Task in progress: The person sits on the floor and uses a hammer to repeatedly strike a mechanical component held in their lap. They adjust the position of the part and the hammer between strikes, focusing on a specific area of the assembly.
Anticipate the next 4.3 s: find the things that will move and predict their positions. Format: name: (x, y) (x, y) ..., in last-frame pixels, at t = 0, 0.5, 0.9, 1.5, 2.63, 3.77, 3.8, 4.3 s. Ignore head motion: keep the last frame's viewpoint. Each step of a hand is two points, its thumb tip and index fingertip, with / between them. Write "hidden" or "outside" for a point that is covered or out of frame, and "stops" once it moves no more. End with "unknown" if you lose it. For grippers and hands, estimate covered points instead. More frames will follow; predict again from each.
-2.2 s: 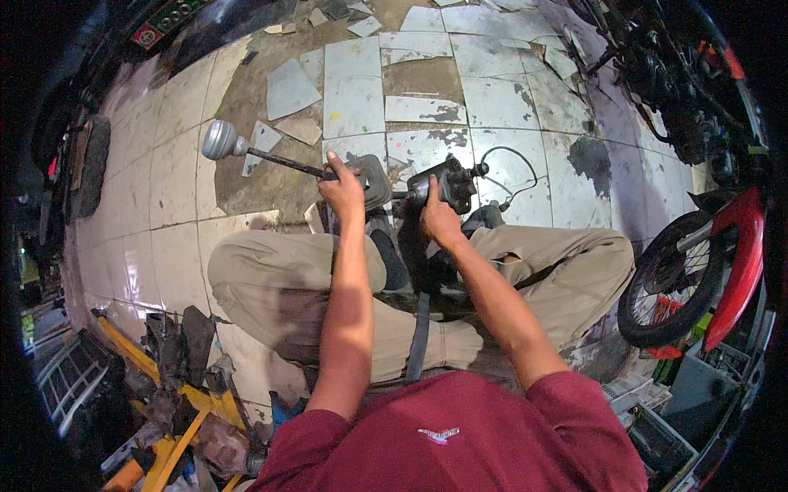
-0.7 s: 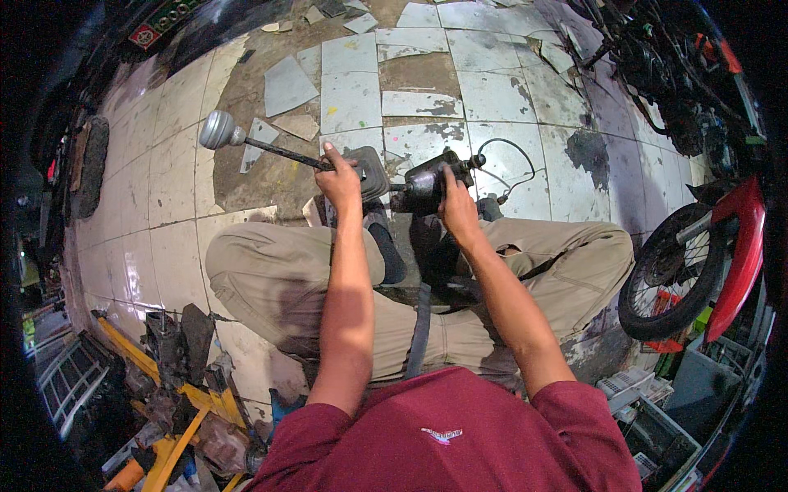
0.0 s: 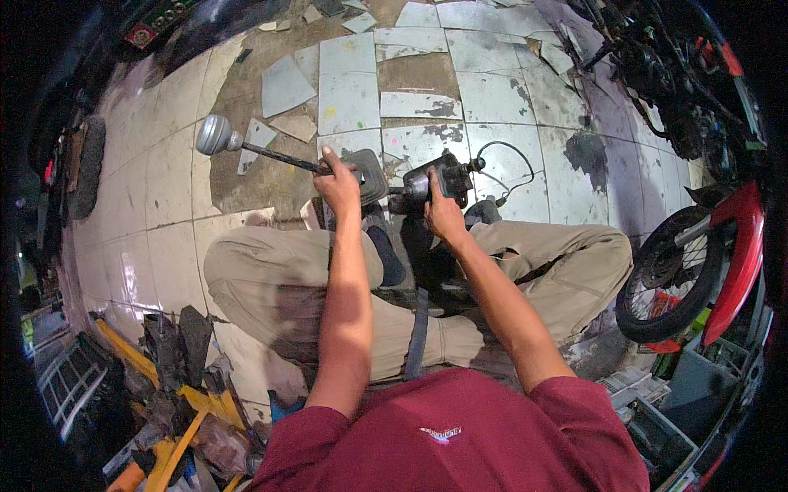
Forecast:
right hand: (431, 208)/(439, 172) (433, 213)/(441, 178) (429, 209)/(439, 173) (427, 208)/(436, 172) (432, 209)/(441, 172) (446, 181)/(449, 165) (446, 184)/(448, 170) (442, 192)/(441, 178)

